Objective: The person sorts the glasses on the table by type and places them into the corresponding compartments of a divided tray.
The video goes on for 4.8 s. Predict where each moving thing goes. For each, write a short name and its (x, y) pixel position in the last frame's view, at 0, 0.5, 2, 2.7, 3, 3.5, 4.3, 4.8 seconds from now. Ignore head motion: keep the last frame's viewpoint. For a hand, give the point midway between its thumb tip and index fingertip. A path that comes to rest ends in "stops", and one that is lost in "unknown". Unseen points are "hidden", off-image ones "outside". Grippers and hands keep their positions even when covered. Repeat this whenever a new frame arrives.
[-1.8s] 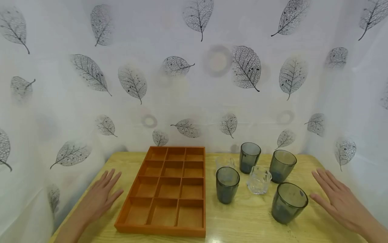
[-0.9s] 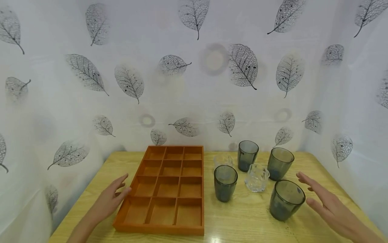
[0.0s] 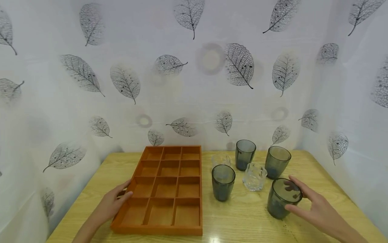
smoky gray glass tumbler: (284, 198) (283, 198) (258, 202) (245, 206) (237, 207) (223, 206) (207, 188) (194, 173)
right hand: (287, 190) (285, 191) (258, 193) (243, 198) (235, 200) (221, 196) (204, 178) (192, 163)

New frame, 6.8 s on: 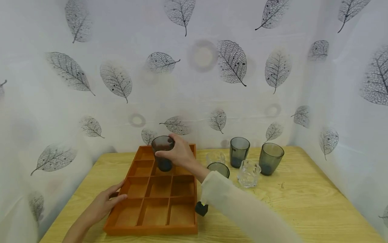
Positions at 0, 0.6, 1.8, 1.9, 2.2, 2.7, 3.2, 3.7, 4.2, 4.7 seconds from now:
smoky gray glass tumbler: (163, 153) (163, 157) (162, 162) stops
right hand: (161, 143) (161, 149) (162, 152) (163, 151) (168, 153) (192, 154) (217, 157) (233, 165) (230, 173) (224, 176)

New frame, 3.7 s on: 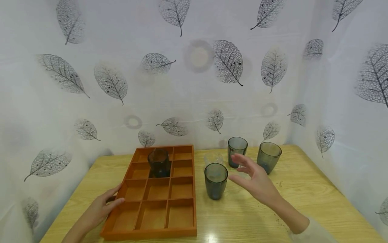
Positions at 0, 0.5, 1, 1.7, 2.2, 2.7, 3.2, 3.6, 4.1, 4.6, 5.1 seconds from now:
smoky gray glass tumbler: (216, 181) (216, 181) (216, 181) (213, 181) (214, 180) (208, 166) (199, 157) (190, 153) (183, 154) (183, 159) (182, 160)
right hand: (231, 165) (228, 174) (222, 176) (217, 176) (216, 175) (210, 160) (200, 151) (191, 146) (182, 147) (182, 152) (180, 156)

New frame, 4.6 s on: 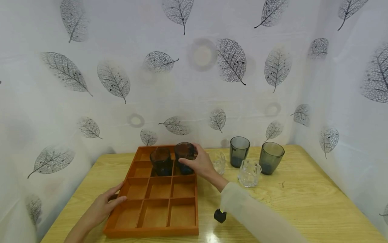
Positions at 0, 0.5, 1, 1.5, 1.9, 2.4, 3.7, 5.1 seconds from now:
right hand: (184, 151) (182, 155) (186, 154) (196, 153) (207, 158) (222, 160) (277, 167) (273, 150)

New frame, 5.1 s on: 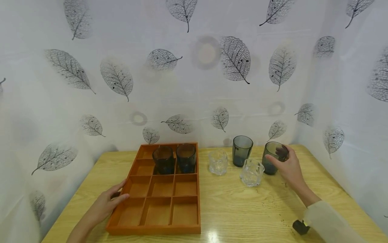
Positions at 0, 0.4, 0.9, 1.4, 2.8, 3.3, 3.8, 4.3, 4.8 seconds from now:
smoky gray glass tumbler: (274, 158) (277, 161) (284, 168) (280, 177) (206, 172) (182, 171) (165, 172) (158, 176) (159, 179)
right hand: (276, 150) (279, 153) (286, 160) (281, 169) (202, 164) (177, 163) (162, 163) (155, 168) (155, 176)

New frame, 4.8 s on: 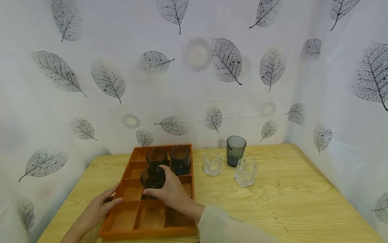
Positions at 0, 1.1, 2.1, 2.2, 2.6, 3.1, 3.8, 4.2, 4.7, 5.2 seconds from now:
right hand: (149, 178) (168, 173) (219, 158) (224, 156) (244, 152) (250, 148) (241, 144) (238, 144) (237, 143) (238, 141)

